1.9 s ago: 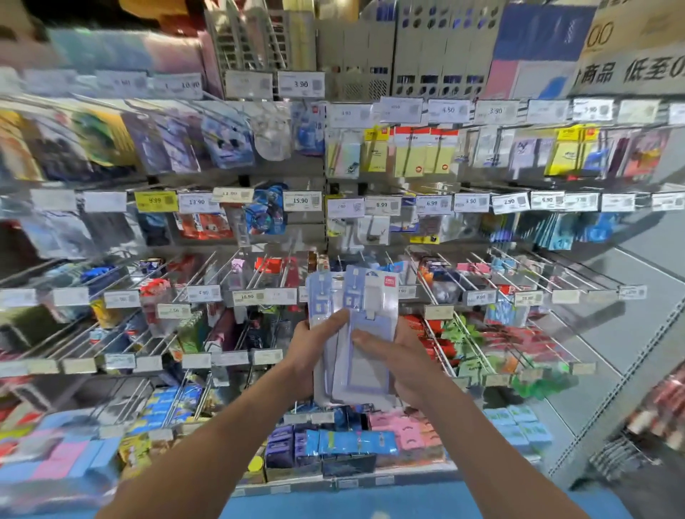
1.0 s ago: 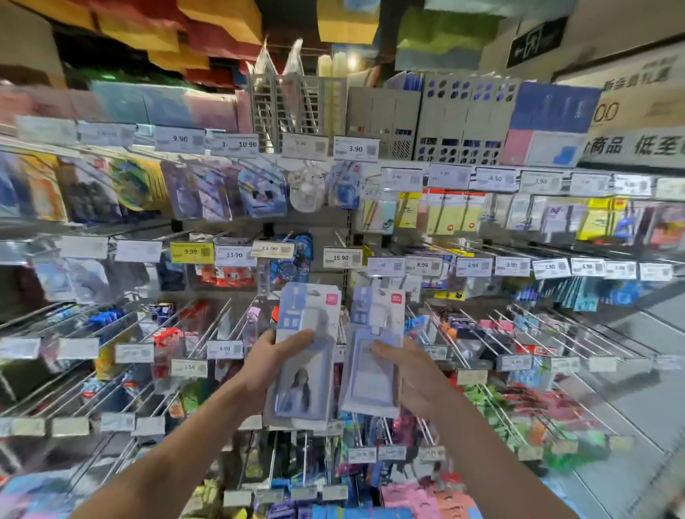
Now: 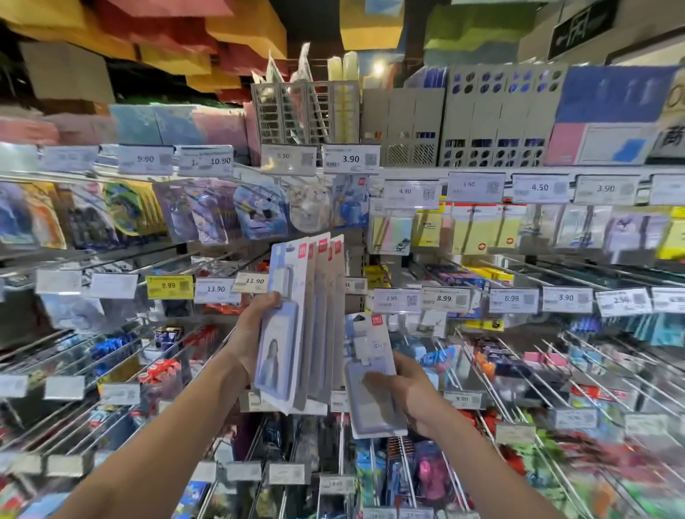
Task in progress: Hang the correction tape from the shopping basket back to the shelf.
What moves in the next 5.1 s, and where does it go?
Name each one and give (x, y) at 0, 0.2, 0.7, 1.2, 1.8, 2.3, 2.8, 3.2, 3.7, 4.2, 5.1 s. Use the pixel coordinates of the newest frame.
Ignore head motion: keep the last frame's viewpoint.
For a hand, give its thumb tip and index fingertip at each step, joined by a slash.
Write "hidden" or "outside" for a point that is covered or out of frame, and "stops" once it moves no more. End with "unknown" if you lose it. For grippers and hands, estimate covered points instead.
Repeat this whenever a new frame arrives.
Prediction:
blue and white blister pack: (372, 375) (363, 369) (357, 350) (367, 336) (352, 335) (353, 328) hidden hidden hidden hidden hidden
blue blister pack with portrait: (284, 324) (282, 314) (272, 328) (279, 346) (283, 378) (296, 378) (309, 379) (333, 374) (349, 357) (348, 350) (349, 331)
blue blister pack with portrait: hidden hidden hidden hidden hidden hidden hidden (291, 382) (285, 391) (287, 383) (300, 366)
left hand: (291, 302)/(309, 308) (305, 289)/(309, 302) (280, 315)/(304, 321) (287, 341)/(311, 344) (291, 368)/(292, 345) (309, 364)/(299, 342) (317, 347)/(295, 337) (304, 339)/(315, 343) (305, 355)/(303, 354) (303, 348)/(301, 343) (313, 333)/(300, 336)
right hand: (363, 380)/(364, 363) (354, 372)/(358, 360) (345, 347)/(347, 343) (347, 334)/(349, 343) (356, 331)/(359, 334) (357, 323)/(357, 325) (312, 367)/(327, 360) (333, 380)/(340, 360) (351, 362)/(357, 340) (346, 346)/(364, 321) (353, 316)/(361, 324)

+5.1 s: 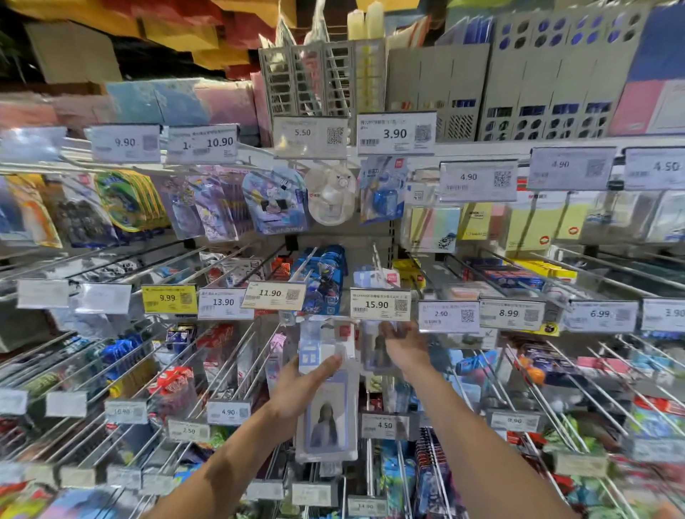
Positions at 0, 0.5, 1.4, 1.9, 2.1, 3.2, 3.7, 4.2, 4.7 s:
blue blister pack with portrait: (326, 391) (327, 395) (398, 466) (421, 512) outside (383, 353) (378, 345) (373, 338) (373, 338)
blue and white blister pack: hidden hidden (307, 402) (352, 405) (348, 410) (343, 382) (346, 369) (344, 374) (346, 381)
15.90 price tag holder: (380, 305) (380, 305) (380, 305) (380, 305) (381, 301) (381, 276) stops
left hand: (342, 352)/(325, 352) (346, 348)/(323, 343) (305, 363)/(315, 383) (367, 404)/(356, 316) (369, 410)/(359, 308) (368, 388)/(358, 280) (364, 373)/(358, 277) (366, 370)/(354, 275) (372, 375)/(356, 279)
right hand: (385, 324)/(394, 331) (375, 339)/(377, 361) (402, 398)/(411, 374) (401, 401)/(412, 380) (396, 394)/(406, 373) (400, 351)/(391, 353) unknown

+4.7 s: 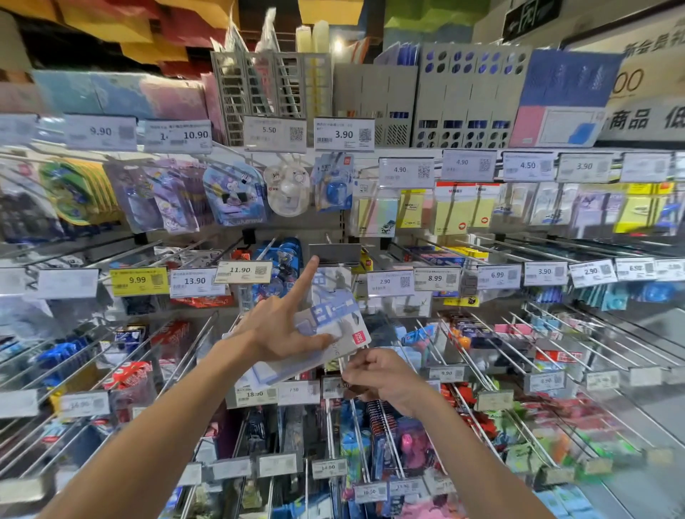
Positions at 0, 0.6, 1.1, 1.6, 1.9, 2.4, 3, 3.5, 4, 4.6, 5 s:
blue and white blister pack: (310, 340) (324, 339) (321, 351) (369, 351) (344, 328) (341, 321) (344, 318) (335, 309) (333, 301) (333, 294) (333, 294)
blue and white blister pack: hidden hidden hidden (272, 356) (266, 354) (261, 348) (268, 344) (272, 333) (279, 321) (301, 342) (311, 350)
left hand: (331, 334)/(315, 255) (342, 324)/(315, 254) (319, 294)/(317, 252) (312, 315)/(313, 255) (308, 315)/(312, 256) (305, 314)/(314, 257) (305, 317)/(314, 259) (309, 322)/(316, 261) (310, 318)/(309, 258) (319, 312)/(314, 258) (328, 307)/(315, 254)
right hand: (344, 381)/(347, 373) (319, 361)/(330, 349) (325, 372)/(328, 358) (378, 359)/(379, 349) (353, 334)/(352, 329) (352, 326)/(351, 319) (353, 318)/(358, 309) (351, 315)/(359, 321) (340, 301)/(352, 311) (324, 379)/(326, 388) (318, 359)/(324, 362)

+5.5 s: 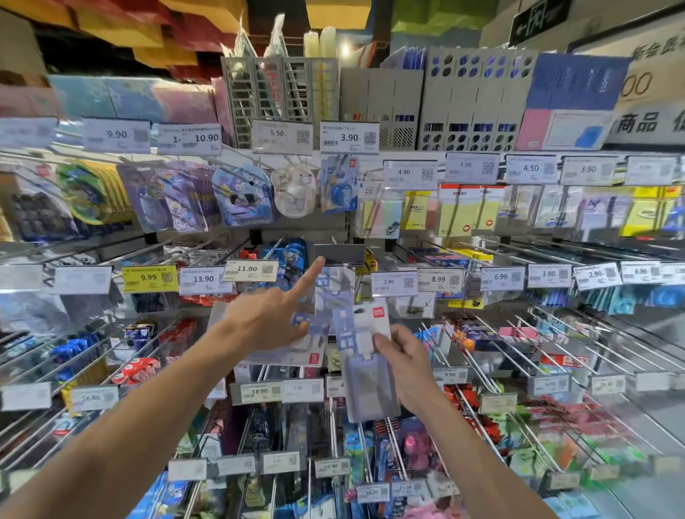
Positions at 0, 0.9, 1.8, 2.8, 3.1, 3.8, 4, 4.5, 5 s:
blue and white blister pack: (367, 361) (340, 319) (342, 322) (340, 288) (340, 288) hidden hidden hidden hidden
blue and white blister pack: (276, 345) (268, 343) (269, 347) (302, 342) (320, 339) (335, 325) (338, 319) (339, 308) (343, 304)
15.90 price tag holder: (338, 254) (339, 253) (339, 255) (339, 254) (340, 253) (340, 254) (340, 255) (339, 259) (343, 274)
left hand: (311, 322)/(318, 257) (310, 324)/(318, 257) (306, 333)/(319, 260) (321, 322)/(319, 259) (326, 305)/(319, 255) (310, 301)/(315, 254) (310, 303)/(315, 255) (306, 308)/(318, 261) (295, 347)/(303, 323)
right hand: (372, 332)/(375, 345) (355, 299)/(361, 317) (358, 299)/(360, 321) (347, 370)/(339, 356) (324, 345)/(325, 344) (352, 308)/(350, 325) (349, 302)/(346, 317) (351, 293)/(360, 302) (354, 337)/(354, 336)

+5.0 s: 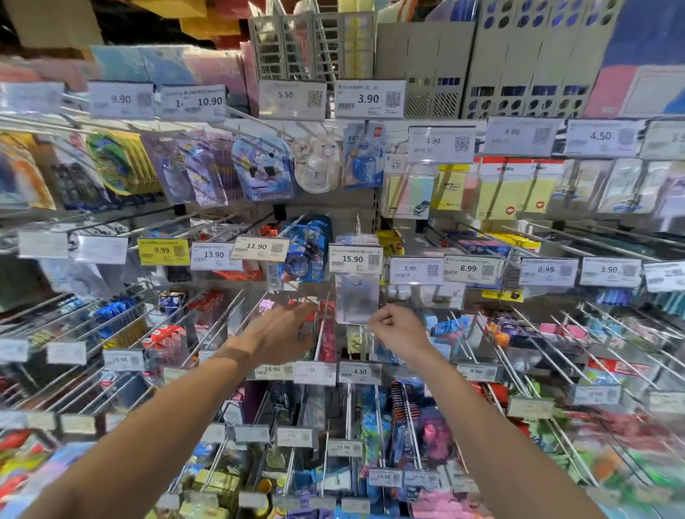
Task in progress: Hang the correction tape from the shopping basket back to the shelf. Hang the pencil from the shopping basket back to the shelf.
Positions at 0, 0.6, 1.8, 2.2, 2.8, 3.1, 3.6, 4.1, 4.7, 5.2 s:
left hand: (308, 330)/(318, 306) (230, 432)/(223, 413) unknown
right hand: (371, 324)/(370, 323) (275, 410)/(277, 398) unknown

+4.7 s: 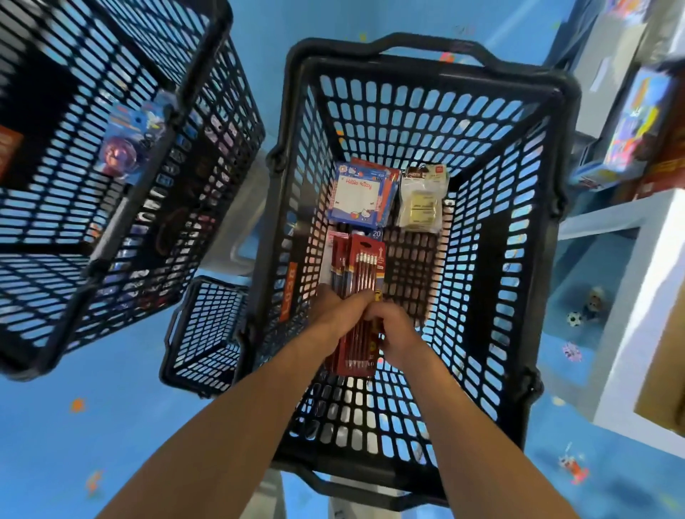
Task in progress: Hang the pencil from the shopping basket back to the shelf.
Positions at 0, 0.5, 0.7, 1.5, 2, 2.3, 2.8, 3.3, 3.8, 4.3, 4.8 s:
red pencil pack: (362, 305) (359, 294) (327, 293) outside outside hidden hidden outside outside outside outside
bunch of red pencil packs: (338, 280) (333, 269) (293, 274) outside outside hidden hidden outside outside outside outside
left hand: (374, 291)/(342, 291) (379, 281)/(350, 270) (349, 283)/(321, 264) outside unknown
right hand: (360, 318)/(351, 309) (359, 306)/(343, 290) (326, 324)/(310, 289) outside outside unknown

